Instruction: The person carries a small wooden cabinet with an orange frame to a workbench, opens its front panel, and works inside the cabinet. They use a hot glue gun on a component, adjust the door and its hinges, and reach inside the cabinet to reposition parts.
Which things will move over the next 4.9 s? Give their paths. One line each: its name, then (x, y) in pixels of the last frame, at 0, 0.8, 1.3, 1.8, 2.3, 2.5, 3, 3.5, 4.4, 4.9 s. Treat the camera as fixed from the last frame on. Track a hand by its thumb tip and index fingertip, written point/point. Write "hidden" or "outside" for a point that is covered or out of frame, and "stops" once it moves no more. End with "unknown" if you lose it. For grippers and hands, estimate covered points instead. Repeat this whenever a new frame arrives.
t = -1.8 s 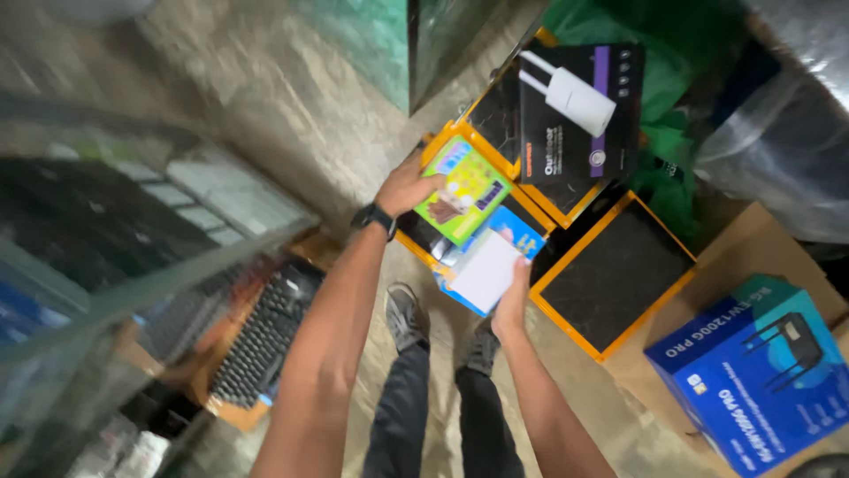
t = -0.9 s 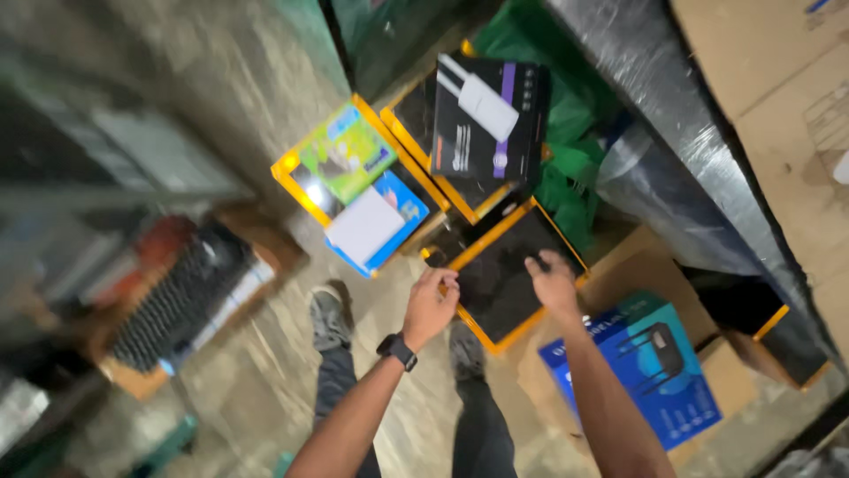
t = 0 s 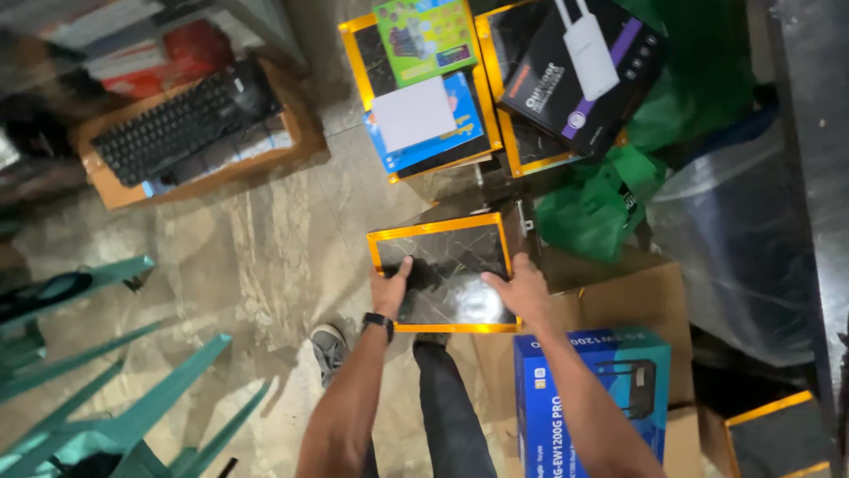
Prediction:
black wooden cabinet with orange frame: (444, 274) (183, 430) hidden hidden outside outside outside outside outside outside
left hand: (412, 254)/(384, 254) (96, 401)/(55, 406) outside unknown
right hand: (484, 276)/(515, 266) (297, 369)/(342, 340) unknown

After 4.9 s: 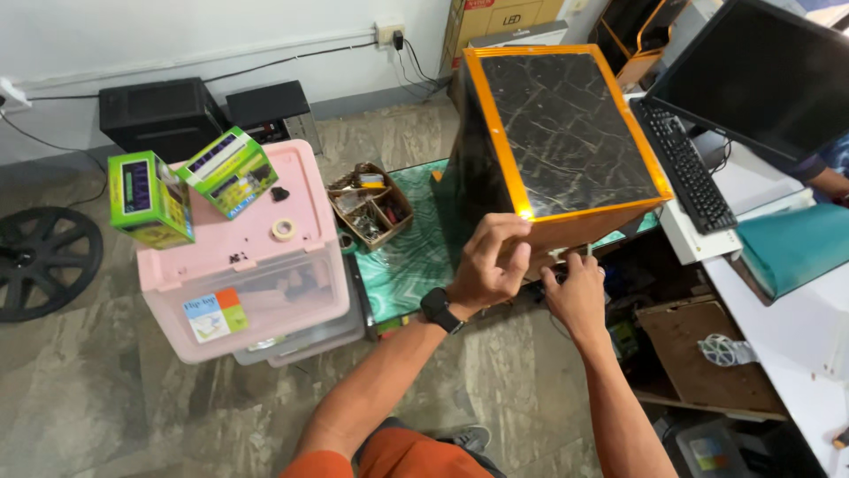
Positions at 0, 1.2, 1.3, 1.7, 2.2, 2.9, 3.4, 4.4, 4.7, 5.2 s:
black wooden cabinet with orange frame: (550, 153) (524, 150) (527, 151) (534, 146) (537, 148) (539, 153) (529, 147) (521, 143) (523, 146) (535, 154)
plywood cabinet door: (584, 232) hidden hidden hidden hidden hidden hidden hidden hidden (564, 245)
left hand: (527, 244)/(527, 226) (479, 246)/(472, 192) (480, 247)/(471, 199) (470, 239)/(470, 202) (472, 244)/(474, 208) (465, 248)/(474, 222) (461, 213)/(453, 151) (460, 203)/(452, 160) (451, 198)/(447, 160) (452, 244)/(454, 209)
right hand: (544, 272)/(563, 257) (525, 235)/(555, 201) (524, 234)/(554, 201) (523, 233)/(552, 198) (526, 235)/(553, 200) (524, 239)/(552, 204) (529, 252)/(550, 226) (527, 247)/(552, 225) (525, 247)/(550, 223) (508, 288)/(534, 252)

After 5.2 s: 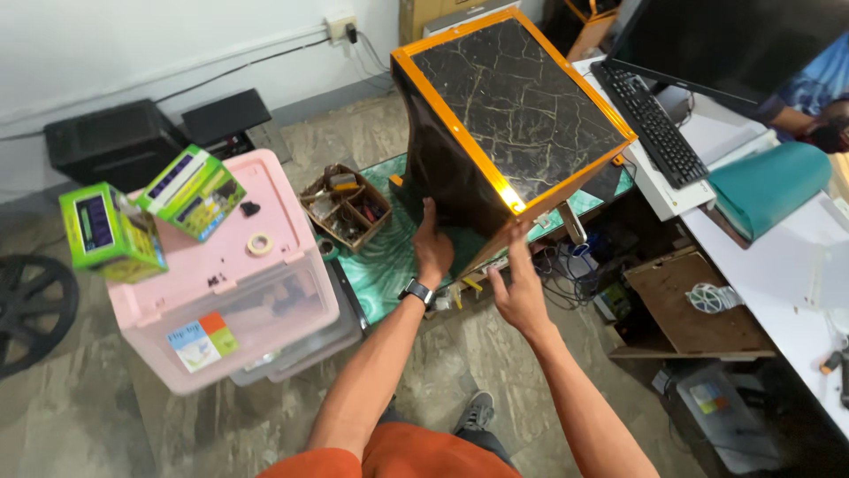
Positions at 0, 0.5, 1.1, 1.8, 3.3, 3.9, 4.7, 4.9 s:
black wooden cabinet with orange frame: (501, 133) (508, 141) (503, 132) (494, 140) (494, 140) (496, 142) (511, 149) (512, 148)
plywood cabinet door: (544, 219) (519, 203) (503, 201) (482, 210) (460, 283) (386, 281) (389, 273) (389, 275)
black power cord: hidden hidden hidden hidden (526, 203) (573, 217) (615, 269) (691, 251)
left hand: (435, 234)/(431, 198) (490, 272)/(502, 271) (463, 242)/(452, 239) (497, 235)/(495, 246) (439, 314)/(449, 276) (447, 220)/(477, 170) (432, 226)/(457, 176) (435, 219)/(437, 184)
right hand: (495, 270)/(516, 230) (532, 215)/(528, 212) (509, 220)/(509, 220) (501, 242)/(499, 250) (475, 314)/(459, 299) (521, 204)/(512, 176) (541, 229)/(539, 238) (541, 214)/(556, 198)

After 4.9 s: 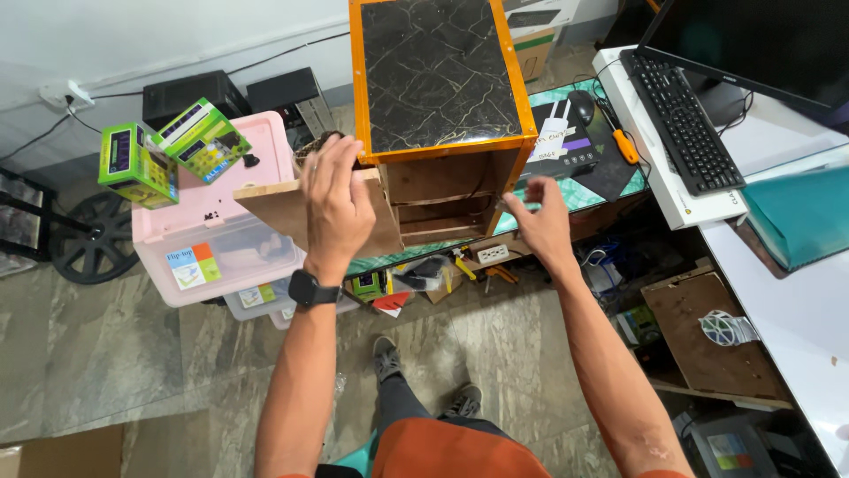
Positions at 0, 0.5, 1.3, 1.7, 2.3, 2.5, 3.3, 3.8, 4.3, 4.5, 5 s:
black wooden cabinet with orange frame: (440, 113) (443, 110) (458, 154) (457, 150) (450, 143) (449, 124) (452, 121) (451, 127) (443, 125) stops
plywood cabinet door: (302, 216) (308, 215) (304, 200) (305, 196) (296, 194) (299, 203) (293, 214) (321, 208) (342, 213) stops
left hand: (359, 174)/(358, 140) (382, 171)/(377, 137) (371, 83)/(368, 44) (371, 81)/(365, 41) (359, 110)/(364, 79) (366, 137)/(370, 110) (379, 199)/(378, 167) (500, 180)/(476, 155) (542, 164)/(498, 129) stops
right hand: (507, 197)/(529, 183) (501, 174)/(520, 149) (523, 122)/(544, 103) (515, 127)/(541, 104) (506, 195)/(505, 154) (506, 204)/(499, 169) (547, 212)/(530, 173) (530, 106)/(519, 110) (470, 90)/(458, 97) (464, 93)/(454, 99) (446, 99)/(438, 104)

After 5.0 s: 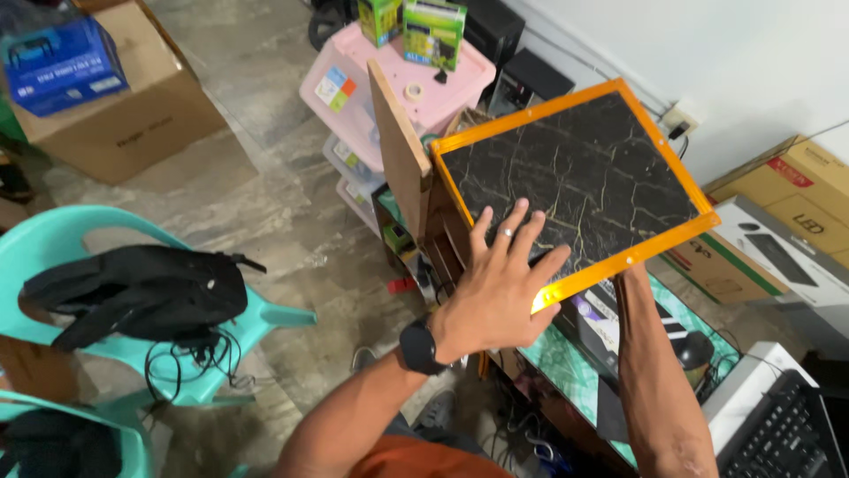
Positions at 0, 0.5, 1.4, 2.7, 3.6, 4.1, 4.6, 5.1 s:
black wooden cabinet with orange frame: (560, 206) (564, 205) (562, 205) (559, 201) (569, 205) (552, 207) (557, 203) (467, 274)
left hand: (554, 309)/(564, 249) (552, 312)/(565, 253) (553, 307)/(562, 251) (550, 301)/(562, 249) (454, 225)/(494, 205) (439, 183)/(483, 167) (442, 182)/(479, 166) (445, 299)/(461, 296)
right hand: (605, 207)/(595, 202) (607, 200)/(599, 197) (593, 199)/(585, 199) (634, 239)/(627, 241) (517, 297)/(532, 230) (549, 293)/(555, 226) (580, 284)/(623, 247) (543, 402)/(557, 395)

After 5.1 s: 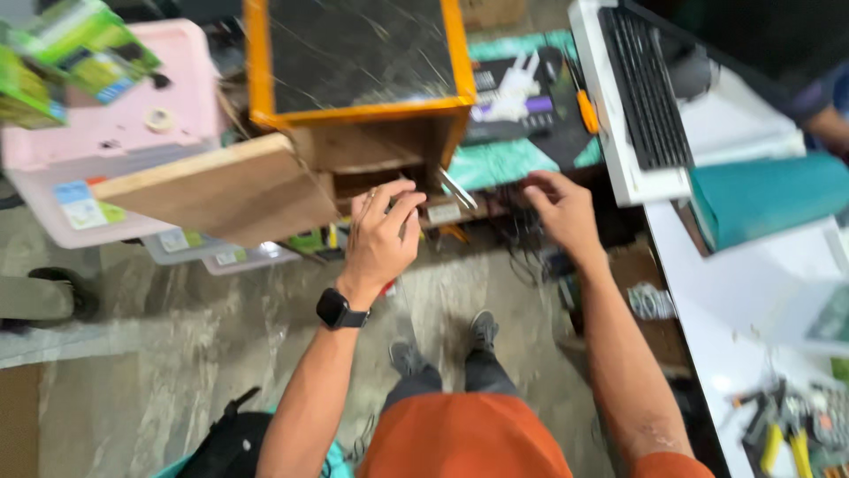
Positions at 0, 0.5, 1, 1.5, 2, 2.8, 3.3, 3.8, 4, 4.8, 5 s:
left hand: (413, 213)/(420, 195) (481, 312)/(485, 306) (511, 350)/(483, 321) (535, 377)/(534, 333) (594, 389)/(610, 360) (617, 458)/(625, 455) (635, 433)/(642, 420) (570, 385)/(551, 368) (530, 386)/(511, 360) (441, 388)/(439, 375) (441, 376)/(439, 363)
right hand: (530, 189)/(530, 176) (519, 305)/(517, 295) (517, 385)/(490, 339) (535, 447)/(512, 410) (559, 446)/(549, 414) (542, 466)/(558, 420) (566, 457)/(569, 410) (550, 426)/(528, 366) (529, 422)/(497, 378) (493, 371)/(487, 353) (482, 380)/(479, 358)

